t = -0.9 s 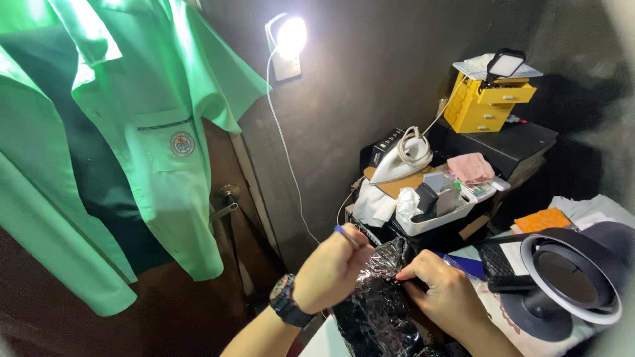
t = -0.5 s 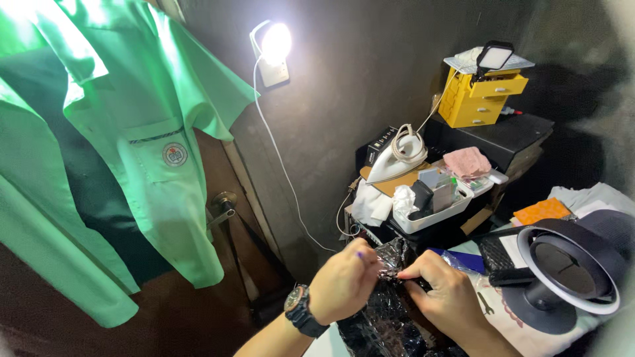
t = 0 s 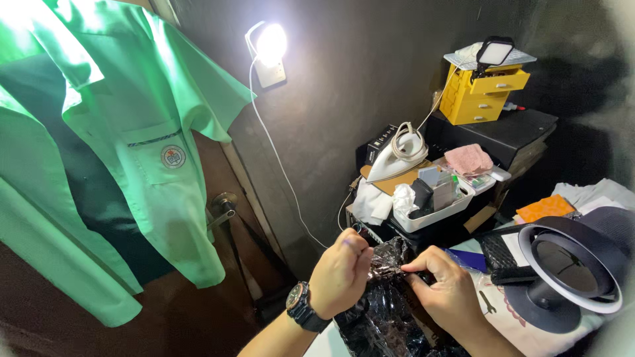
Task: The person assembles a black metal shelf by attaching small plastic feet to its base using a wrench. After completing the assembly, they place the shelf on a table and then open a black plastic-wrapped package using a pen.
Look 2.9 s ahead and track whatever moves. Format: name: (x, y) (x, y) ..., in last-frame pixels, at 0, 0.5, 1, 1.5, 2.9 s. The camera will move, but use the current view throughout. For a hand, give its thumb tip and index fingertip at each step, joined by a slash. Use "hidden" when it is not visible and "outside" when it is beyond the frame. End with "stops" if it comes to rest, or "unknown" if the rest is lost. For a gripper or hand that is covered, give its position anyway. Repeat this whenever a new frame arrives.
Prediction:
pen with blue cap: (352, 247) (347, 261) (360, 265) (363, 269) (348, 245)
left hand: (369, 252)/(363, 253) (374, 263)/(369, 263) (376, 262)/(371, 262) (379, 265)/(373, 264) (377, 250)/(361, 253)

